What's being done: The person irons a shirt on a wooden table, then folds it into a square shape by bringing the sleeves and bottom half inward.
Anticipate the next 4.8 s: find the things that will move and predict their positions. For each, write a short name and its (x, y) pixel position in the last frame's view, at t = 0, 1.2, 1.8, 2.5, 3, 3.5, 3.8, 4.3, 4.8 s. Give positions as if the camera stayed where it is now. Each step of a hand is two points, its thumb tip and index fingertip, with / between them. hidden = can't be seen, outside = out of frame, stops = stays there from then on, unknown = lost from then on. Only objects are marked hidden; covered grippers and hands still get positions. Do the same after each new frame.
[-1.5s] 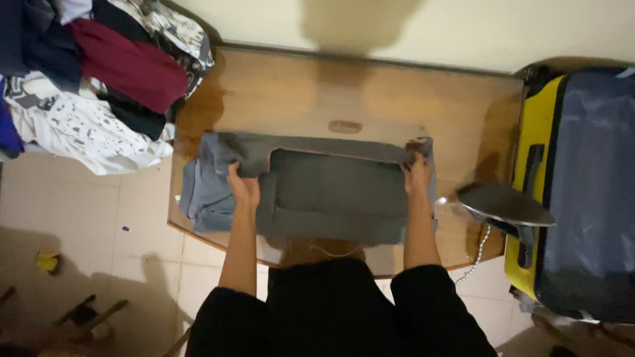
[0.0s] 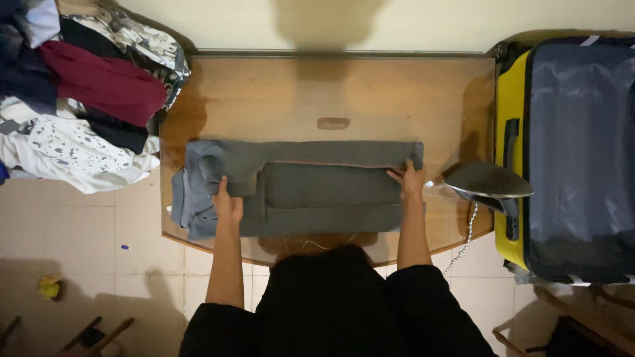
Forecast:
left hand: (222, 175)/(226, 169) (224, 188)/(226, 190) (245, 174)/(232, 158) (286, 153)/(288, 140) (297, 157)/(292, 147) (271, 168)/(270, 155) (214, 193)/(213, 175) (210, 194)/(200, 190) (210, 210)/(205, 209)
right hand: (408, 161)/(412, 160) (414, 149)/(425, 147) (419, 150)/(431, 146) (413, 153)/(421, 143) (406, 158)/(415, 156) (393, 155)/(399, 148) (302, 178)/(301, 178) (263, 201)/(272, 194) (258, 203)/(267, 202)

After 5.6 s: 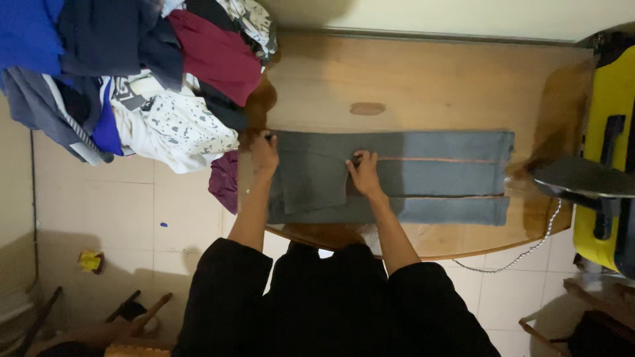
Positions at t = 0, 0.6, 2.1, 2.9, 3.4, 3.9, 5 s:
gray collared shirt: (383, 178) (381, 180) (380, 177) (389, 174) (385, 178) (383, 172) (402, 180)
left hand: (278, 134)/(270, 130) (272, 177)/(264, 168) (321, 166)/(319, 160) (296, 149)/(303, 141) (285, 150)/(288, 137) (271, 132)/(266, 125) (428, 173)/(433, 167)
right hand: (349, 161)/(358, 154) (328, 183)/(329, 175) (336, 168)/(338, 164) (337, 164)/(345, 167) (333, 169)/(343, 164) (314, 161)/(328, 139) (501, 210)/(517, 210)

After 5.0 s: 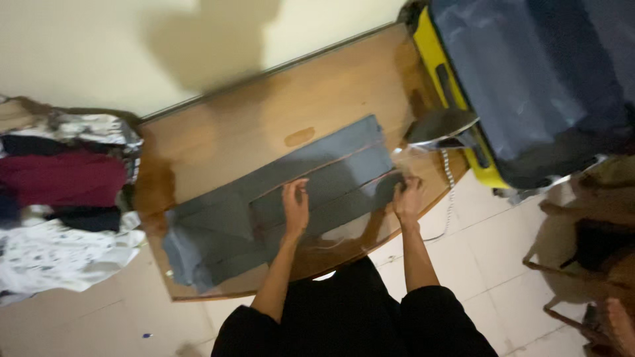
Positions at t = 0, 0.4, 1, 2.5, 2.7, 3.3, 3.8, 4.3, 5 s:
gray collared shirt: (283, 205) (283, 198) (295, 191) (248, 213) (246, 213) (240, 217) (240, 217) (268, 195) (313, 189)
left hand: (303, 188)/(305, 181) (368, 155)/(374, 143) (381, 145)/(369, 126) (265, 180)/(252, 174) (255, 182)/(245, 176) (248, 187)/(238, 163) (297, 191)/(279, 171) (336, 201)/(318, 167) (334, 250)/(322, 251)
right hand: (397, 184)/(410, 176) (380, 187)/(392, 175) (384, 186)/(393, 171) (281, 227)/(293, 207) (271, 233)/(282, 214) (271, 223)/(277, 223) (292, 152)/(297, 146) (344, 157)/(348, 153) (390, 199)/(395, 198)

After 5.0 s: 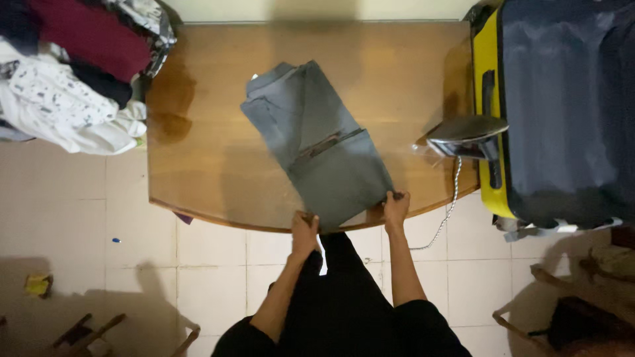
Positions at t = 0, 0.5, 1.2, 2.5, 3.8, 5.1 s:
gray collared shirt: (319, 145) (319, 151) (303, 166) (301, 130) stops
left hand: (316, 217)/(304, 214) (303, 218)/(292, 215) (269, 229)/(267, 214) (255, 103)/(251, 104) (260, 148)/(254, 143) (285, 98)/(282, 87)
right hand: (389, 190)/(395, 191) (380, 204)/(384, 205) (358, 228)/(356, 216) (340, 93)/(343, 98) (345, 153)/(349, 160) (303, 94)/(305, 86)

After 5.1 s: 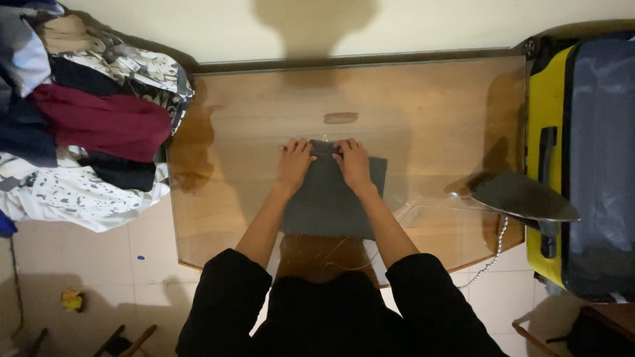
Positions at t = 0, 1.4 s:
right hand: (335, 155)/(337, 146) (359, 147)/(363, 138)

